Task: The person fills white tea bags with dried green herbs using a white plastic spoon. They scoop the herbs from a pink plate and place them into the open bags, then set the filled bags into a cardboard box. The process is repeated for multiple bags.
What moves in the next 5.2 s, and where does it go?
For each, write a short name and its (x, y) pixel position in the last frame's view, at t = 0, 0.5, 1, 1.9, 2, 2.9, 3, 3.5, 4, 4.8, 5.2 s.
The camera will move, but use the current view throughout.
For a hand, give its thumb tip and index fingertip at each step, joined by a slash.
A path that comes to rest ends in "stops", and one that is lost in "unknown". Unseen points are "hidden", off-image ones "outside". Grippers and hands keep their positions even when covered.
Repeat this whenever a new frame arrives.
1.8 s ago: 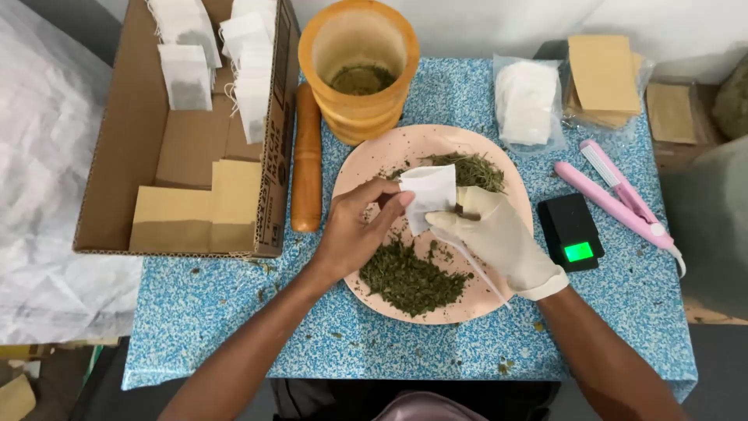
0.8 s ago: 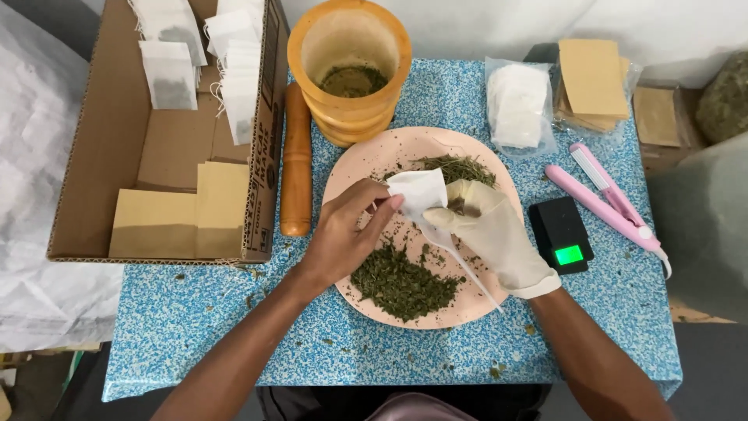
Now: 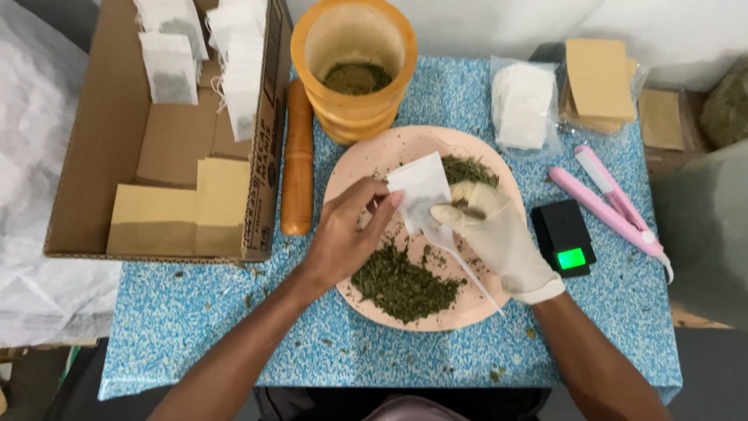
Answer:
left hand: (394, 200)/(394, 208) (408, 205)/(404, 214) (405, 206)/(399, 215) (403, 205)/(397, 212) (403, 207)/(399, 213) (406, 218)/(413, 201) (405, 217)/(412, 210) (407, 216)/(416, 217) (412, 217)/(420, 206) (408, 222)/(404, 225) (417, 218)/(417, 226)
right hand: (428, 206)/(434, 205) (406, 230)/(418, 198) (423, 220)/(422, 216) (429, 220)/(432, 212) (425, 223)/(430, 214) (419, 219)/(428, 217) (417, 219)/(424, 211) (419, 216)/(424, 213) (416, 216)/(419, 211) (414, 217)/(417, 213) (420, 216)/(422, 212)

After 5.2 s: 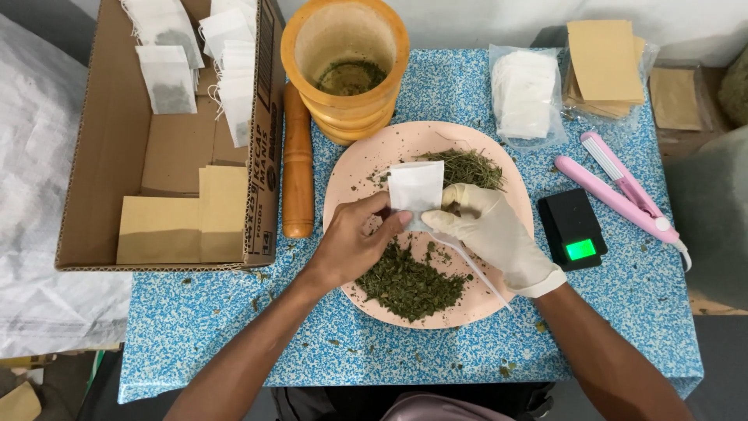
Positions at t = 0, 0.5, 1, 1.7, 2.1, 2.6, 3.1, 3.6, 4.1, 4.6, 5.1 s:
white tea bag filled with herbs: (416, 194) (418, 197) (426, 205) (428, 199) (452, 211) (590, 203) (575, 204) (575, 203) (593, 202) (469, 223) (393, 190)
left hand: (416, 217)/(416, 225) (401, 206)/(401, 212) (408, 210)/(409, 217) (417, 221)/(412, 224) (421, 237)/(422, 230) (411, 222)/(411, 211) (409, 220)/(408, 213) (409, 218)/(408, 214) (410, 221)/(412, 216) (436, 227)/(434, 169) (358, 190)/(370, 185)
right hand: (420, 213)/(422, 210) (420, 216)/(419, 216) (403, 227)/(407, 202) (407, 227)/(413, 203) (468, 189)/(464, 180) (623, 178)/(617, 173) (611, 208)/(632, 197) (591, 204)/(618, 203) (619, 203)/(646, 169) (492, 236)/(501, 224) (406, 199)/(412, 170)

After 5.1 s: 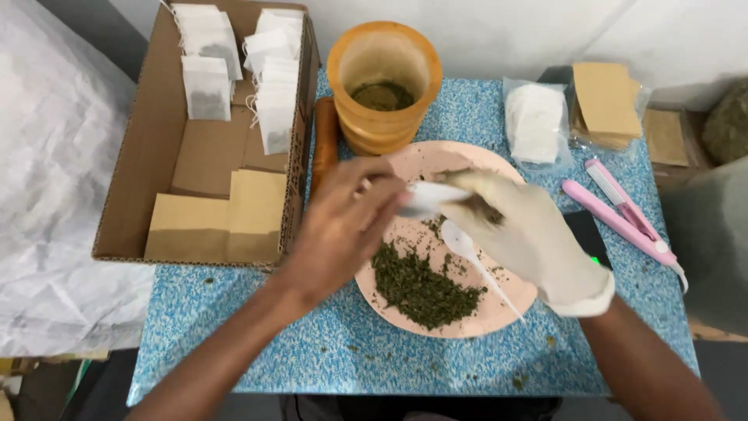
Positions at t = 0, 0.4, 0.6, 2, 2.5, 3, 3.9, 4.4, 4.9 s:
white tea bag filled with herbs: (428, 198) (256, 60) (250, 94) (273, 119) (271, 133) hidden hidden hidden (276, 124)
left hand: (397, 196)/(411, 191) (263, 79)/(240, 65) (249, 72)/(236, 86) (265, 156)/(259, 157) (270, 145)/(247, 150) (258, 143)/(259, 152) (245, 70)/(253, 48) (260, 56)/(237, 37) (267, 117)/(284, 92)
right hand: (438, 207)/(442, 181) (291, 55)/(277, 65) (265, 64)/(271, 78) (291, 79)/(283, 89) (291, 94)/(280, 99) (273, 115)/(264, 100) (292, 147)/(280, 155) (278, 138)/(267, 127) (322, 117)/(327, 121)

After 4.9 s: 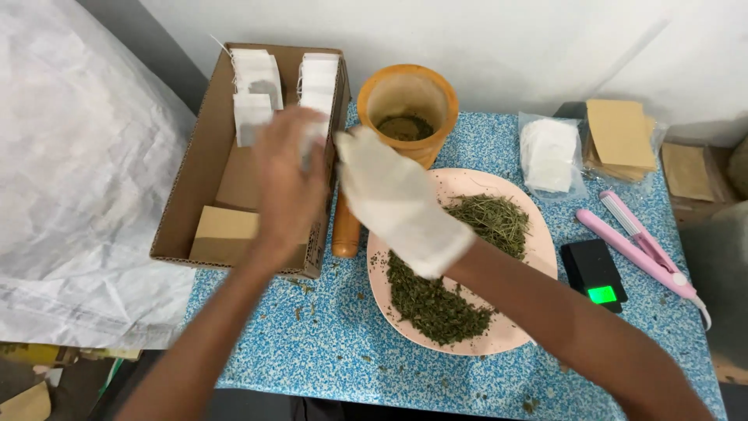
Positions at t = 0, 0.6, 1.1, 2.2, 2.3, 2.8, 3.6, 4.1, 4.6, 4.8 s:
empty white drawstring tea bag: hidden hidden hidden (564, 160) (567, 162) (594, 184) (471, 231) (473, 245) (485, 235) (480, 231)
left hand: (310, 142)/(327, 122) (538, 196)/(544, 189) (534, 181)/(540, 172) (539, 174)/(550, 165) (541, 173)/(550, 166) (592, 182)/(581, 164) (454, 229)/(459, 230) (462, 250)/(466, 228) (468, 262)/(482, 237) (459, 250)/(471, 230)
right hand: (356, 143)/(360, 147) (571, 210)/(579, 204) (557, 182)/(564, 180) (557, 180)/(556, 171) (564, 184)/(561, 175) (618, 188)/(615, 179) (495, 223)/(486, 222) (482, 239)/(485, 236) (497, 224)/(499, 225) (503, 220)/(509, 209)

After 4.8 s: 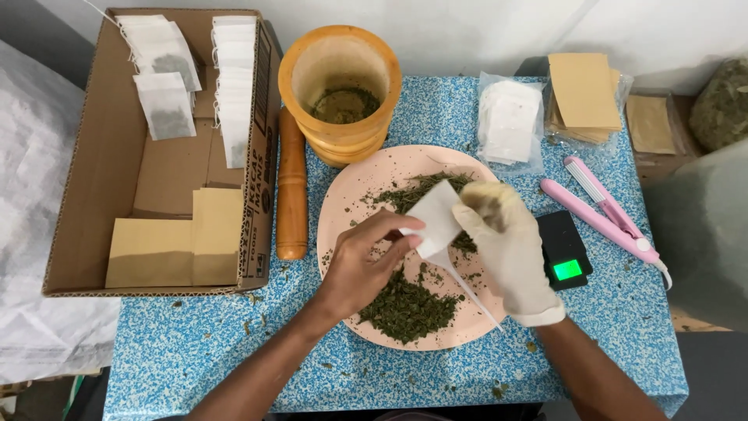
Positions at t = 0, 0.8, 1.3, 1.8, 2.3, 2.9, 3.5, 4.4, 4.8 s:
empty white drawstring tea bag: (435, 220) (407, 233) (409, 239) (413, 241) (418, 240) (423, 242) stops
left hand: (412, 244)/(423, 222) (409, 234)/(409, 204) (410, 239)/(411, 233) (406, 234)/(409, 232) (412, 243)/(411, 239) (410, 244)/(427, 231) (413, 244)/(420, 238) (405, 239)/(418, 235) (408, 247)/(424, 244)
right hand: (459, 205)/(465, 190) (419, 242)/(419, 239) (420, 243)/(416, 239) (435, 231)/(430, 230) (416, 256)/(422, 239) (415, 257)/(426, 238) (417, 257)/(430, 242) (440, 227)/(436, 234) (424, 251)/(423, 243)

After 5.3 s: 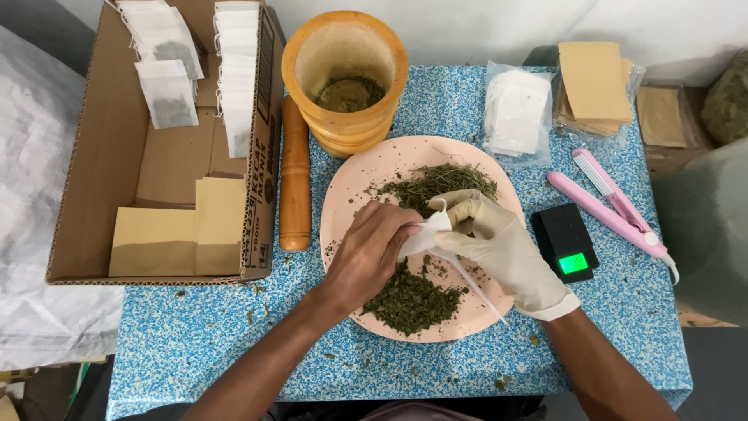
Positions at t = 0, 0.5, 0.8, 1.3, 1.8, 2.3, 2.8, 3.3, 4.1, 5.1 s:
empty white drawstring tea bag: (425, 235) (422, 233) (414, 222) (418, 226) (423, 229) (425, 230) (425, 230) (427, 233) (429, 235) (423, 242)
left hand: (413, 231)/(421, 223) (405, 225)/(419, 224) (422, 237)/(424, 223) (418, 232)/(422, 226) (414, 233)/(424, 231) (424, 239)/(430, 231) (423, 236)/(428, 229) (422, 239)/(428, 232) (428, 246)/(431, 241) (437, 262)/(434, 217)
right hand: (431, 243)/(439, 232) (436, 226)/(437, 223) (431, 228)/(430, 222) (430, 231)/(425, 217) (444, 223)/(433, 218) (422, 237)/(424, 219) (419, 239)/(422, 216) (426, 239)/(426, 222) (424, 237)/(425, 224) (417, 244)/(420, 231)

